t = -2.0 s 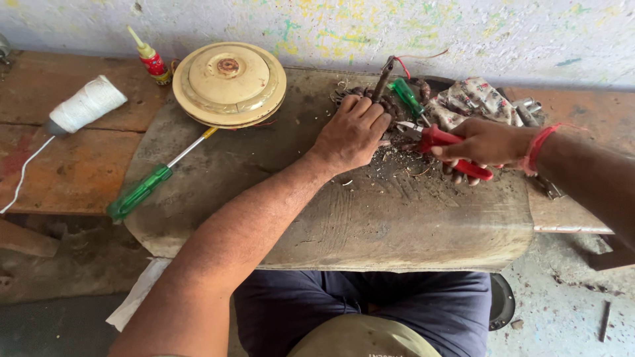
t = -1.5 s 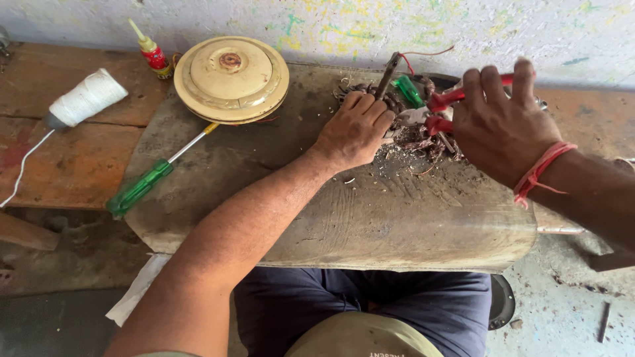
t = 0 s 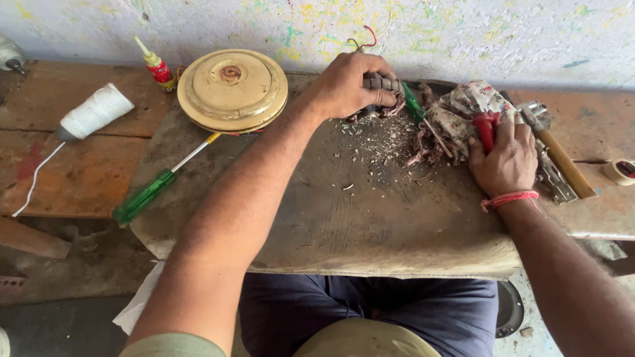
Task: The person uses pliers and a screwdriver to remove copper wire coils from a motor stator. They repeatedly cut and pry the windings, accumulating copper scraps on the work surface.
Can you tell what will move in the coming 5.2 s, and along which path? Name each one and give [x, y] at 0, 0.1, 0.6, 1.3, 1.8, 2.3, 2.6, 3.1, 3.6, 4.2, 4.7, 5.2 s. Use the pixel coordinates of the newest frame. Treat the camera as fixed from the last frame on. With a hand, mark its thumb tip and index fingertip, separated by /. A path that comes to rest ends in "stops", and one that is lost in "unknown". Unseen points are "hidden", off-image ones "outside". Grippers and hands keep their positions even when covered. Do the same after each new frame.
motor stator with copper windings: [377, 95] [378, 93] [376, 92] [372, 94] [373, 92] [373, 91] [372, 91] [371, 90] [367, 90] [379, 90] [365, 120] [377, 126]
red-handled pliers: [486, 131] [486, 129] [474, 103] stops
green-handled screwdriver: [418, 113] [418, 113] [418, 113] [489, 24] [470, 44] [437, 56] [435, 66] [387, 100] [418, 96] [415, 107] [411, 115] [411, 115]
left hand: [393, 102]/[392, 82] [397, 94]/[393, 81] [401, 72]/[384, 81] [394, 60]/[378, 79] [394, 59]/[374, 78] [399, 69]/[384, 77] [397, 62]/[382, 72] [386, 57]/[373, 72] [385, 85]/[372, 82] [385, 67]/[384, 70] [357, 100]/[341, 91] [387, 89]/[373, 76]
right hand: [472, 140]/[504, 120] [471, 141]/[501, 126] [433, 126]/[445, 127] [461, 34]/[469, 21] [442, 53]/[449, 52] [423, 59]/[425, 60] [401, 75]/[412, 76] [395, 104]/[393, 101] [422, 115]/[428, 102] [397, 118]/[400, 94] [403, 120]/[397, 101] [461, 105]/[476, 104]

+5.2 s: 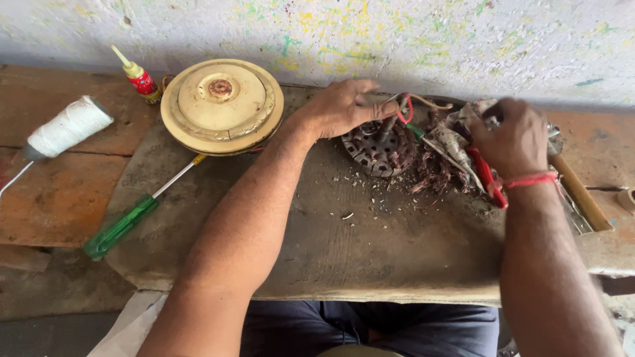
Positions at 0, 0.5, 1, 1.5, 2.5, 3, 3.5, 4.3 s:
motor stator with copper windings: [379, 146] [385, 146] [386, 134] [382, 112] [394, 116] [394, 111] [398, 103] [395, 105]
red-handled pliers: [485, 171] [485, 161] [470, 189] [421, 196] [422, 198] [419, 199] [426, 194] [423, 199]
left hand: [392, 110]/[376, 88] [413, 129]/[377, 90] [394, 108]/[375, 85] [393, 106]/[377, 61] [395, 107]/[386, 75] [396, 103]/[384, 65] [406, 99]/[391, 59] [415, 101]/[385, 58]
right hand: [470, 121]/[486, 120] [476, 173]/[501, 153] [470, 205]/[491, 207] [437, 192]/[450, 201] [426, 215]/[448, 211] [431, 197]/[437, 200] [429, 207]/[437, 200] [430, 202]/[458, 170]

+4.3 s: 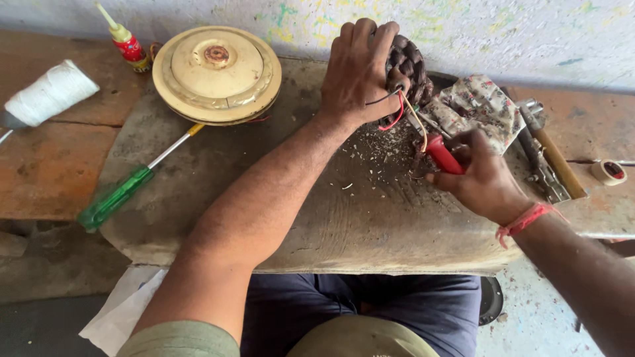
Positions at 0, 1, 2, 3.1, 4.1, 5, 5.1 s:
left hand: [416, 72]/[390, 26] [396, 73]/[385, 31] [399, 74]/[383, 32] [406, 74]/[398, 41] [412, 84]/[395, 31] [402, 78]/[390, 34] [402, 79]/[388, 37]
right hand: [428, 172]/[453, 143] [441, 170]/[456, 156] [450, 161]/[432, 155] [437, 185]/[463, 187] [433, 168]/[443, 177] [431, 177]/[442, 164] [430, 177]/[440, 166]

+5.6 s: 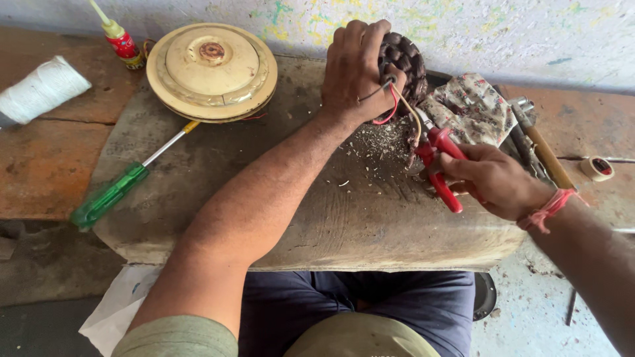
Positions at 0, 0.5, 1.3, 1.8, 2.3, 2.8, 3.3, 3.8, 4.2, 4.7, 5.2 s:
motor stator with copper windings: [395, 71] [400, 72] [397, 81] [387, 114] [385, 114] [386, 115] [384, 114] [382, 114] [384, 115] stops
red-handled pliers: [439, 154] [445, 158] [451, 149] [448, 164] [458, 143] [454, 153] [457, 121] [450, 120] [456, 132] [475, 137] [465, 137]
left hand: [386, 68]/[383, 26] [392, 73]/[395, 25] [390, 69]/[384, 36] [389, 89]/[388, 75] [386, 83]/[375, 77] [385, 84]/[372, 90] [386, 84]/[372, 87] [388, 83]/[373, 89] [383, 83]/[371, 91] [388, 87]/[376, 86] [395, 90]/[382, 70]
right hand: [443, 160]/[430, 165] [434, 166]/[437, 156] [443, 164]/[457, 151] [442, 179]/[451, 181] [446, 176]/[457, 152] [446, 180]/[448, 174] [486, 136]/[475, 116] [464, 132]/[474, 122] [449, 154]/[465, 148] [456, 159]/[475, 158] [444, 152]/[460, 134]

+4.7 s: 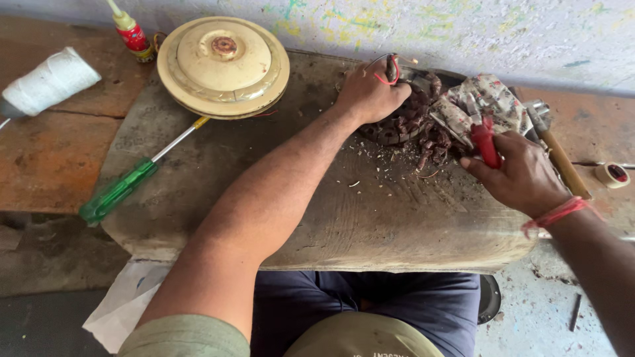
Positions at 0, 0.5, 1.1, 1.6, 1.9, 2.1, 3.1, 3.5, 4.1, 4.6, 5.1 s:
motor stator with copper windings: [397, 116] [397, 119] [409, 85] [410, 85] [418, 86] [417, 85] [403, 76] [404, 74] [403, 71] [404, 64] [407, 73]
red-handled pliers: [486, 143] [477, 142] [459, 153] [456, 155] [453, 158] [453, 157] [452, 153] [451, 154] [450, 152] [451, 150] [454, 157]
left hand: [400, 88]/[387, 87] [407, 92]/[395, 71] [413, 90]/[412, 23] [413, 88]/[413, 27] [431, 83]/[432, 41] [429, 80]/[431, 50] [411, 75]/[398, 28] [411, 75]/[398, 27] [407, 82]/[395, 25] [407, 82]/[400, 21] [410, 81]/[402, 27]
right hand: [466, 164]/[485, 163] [456, 156]/[472, 139] [448, 172]/[460, 175] [448, 168]/[454, 163] [447, 161]/[450, 160] [445, 159]/[453, 155] [450, 157]/[447, 160] [445, 164]/[454, 171] [440, 156]/[445, 149] [436, 157]/[439, 159] [435, 156]/[444, 165]

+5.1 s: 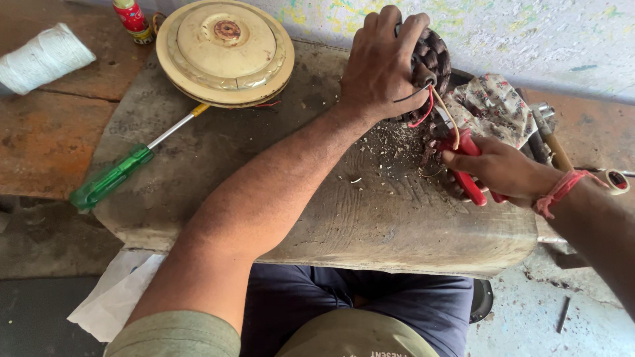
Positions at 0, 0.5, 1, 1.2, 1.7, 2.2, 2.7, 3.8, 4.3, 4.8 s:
left hand: [423, 77]/[419, 18] [432, 72]/[426, 16] [422, 78]/[418, 20] [422, 75]/[420, 19] [423, 74]/[413, 20] [423, 83]/[423, 25] [421, 81]/[415, 26] [433, 57]/[432, 13] [425, 87]/[417, 21] [431, 85]/[423, 33]
right hand: [443, 155]/[451, 165] [441, 169]/[447, 166] [439, 168]/[461, 160] [442, 163]/[449, 168] [457, 163]/[461, 168] [452, 163]/[456, 158] [447, 165]/[448, 168] [441, 167]/[443, 150] [440, 169]/[450, 161] [452, 156]/[449, 153]

